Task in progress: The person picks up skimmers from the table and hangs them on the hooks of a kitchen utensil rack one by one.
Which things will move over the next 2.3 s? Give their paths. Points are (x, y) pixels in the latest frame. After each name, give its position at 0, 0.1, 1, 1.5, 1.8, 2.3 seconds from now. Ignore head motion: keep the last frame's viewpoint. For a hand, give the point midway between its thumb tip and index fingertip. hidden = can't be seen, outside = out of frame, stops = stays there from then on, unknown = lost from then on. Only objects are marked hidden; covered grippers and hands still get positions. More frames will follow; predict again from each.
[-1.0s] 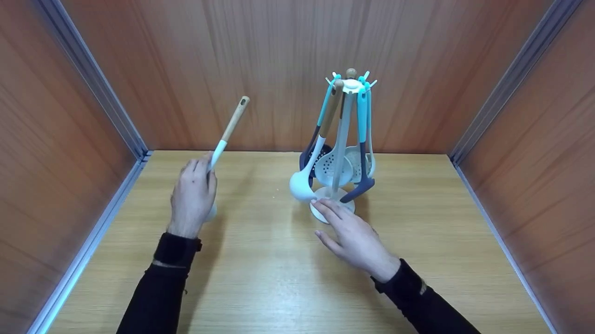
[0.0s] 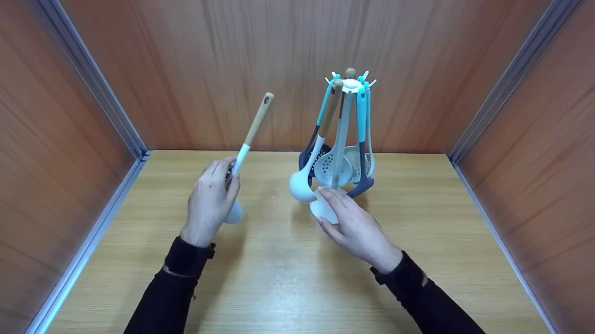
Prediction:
white skimmer with wooden handle: (242, 156) (244, 156) (271, 168) (286, 176) (293, 180) (306, 185)
left hand: (231, 168) (235, 169) (263, 181) (277, 188) (284, 192) (295, 199)
right hand: (313, 205) (314, 203) (312, 192) (308, 190) stops

